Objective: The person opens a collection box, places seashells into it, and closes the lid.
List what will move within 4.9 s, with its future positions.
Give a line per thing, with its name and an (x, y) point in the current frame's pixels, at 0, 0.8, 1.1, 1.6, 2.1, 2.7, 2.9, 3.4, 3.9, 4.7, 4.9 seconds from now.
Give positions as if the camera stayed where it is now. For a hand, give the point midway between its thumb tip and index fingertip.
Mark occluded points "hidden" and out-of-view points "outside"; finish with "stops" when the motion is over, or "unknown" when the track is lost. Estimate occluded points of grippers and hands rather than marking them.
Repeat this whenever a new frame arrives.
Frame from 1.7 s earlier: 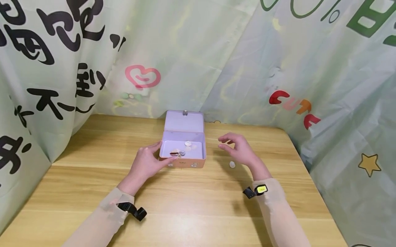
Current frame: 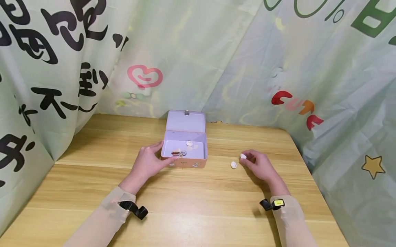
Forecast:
white seashell: (243, 156) (235, 145) (227, 142) (212, 137) (198, 136) (187, 141) (186, 142) (192, 147) (199, 153) stops
right hand: (246, 158) (238, 147) (230, 143) (215, 139) (201, 139) (190, 143) (188, 145) (189, 144) (206, 142) (234, 163) (236, 166)

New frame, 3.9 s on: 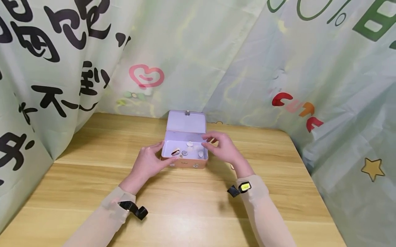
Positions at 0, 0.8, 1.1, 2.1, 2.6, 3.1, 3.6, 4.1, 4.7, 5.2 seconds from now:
white seashell: (233, 167) (234, 165) (235, 165) (224, 147) (208, 141) (196, 140) (192, 141) (189, 143) (187, 155) (187, 155)
left hand: (175, 150) (176, 151) (176, 150) (176, 150) (175, 150) (176, 151) (176, 150) (176, 150) (172, 145) (166, 131)
right hand: (207, 142) (235, 164) (236, 167) (225, 149) (210, 143) (198, 143) (194, 144) (192, 147) (195, 141) (206, 132)

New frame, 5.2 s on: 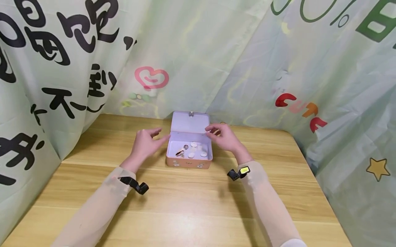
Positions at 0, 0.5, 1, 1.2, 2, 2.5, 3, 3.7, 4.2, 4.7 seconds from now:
left hand: (170, 132) (171, 129) (173, 123) (175, 123) (177, 123) (176, 119) (176, 118) (177, 120) (177, 124) (180, 127)
right hand: (210, 133) (217, 128) (217, 126) (215, 126) (213, 128) (214, 125) (216, 122) (217, 125) (219, 130) (219, 133)

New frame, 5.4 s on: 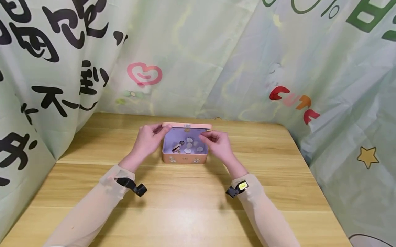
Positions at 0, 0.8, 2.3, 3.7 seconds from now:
left hand: (174, 124) (172, 129) (172, 143) (172, 147)
right hand: (205, 137) (191, 142) (189, 162) (190, 165)

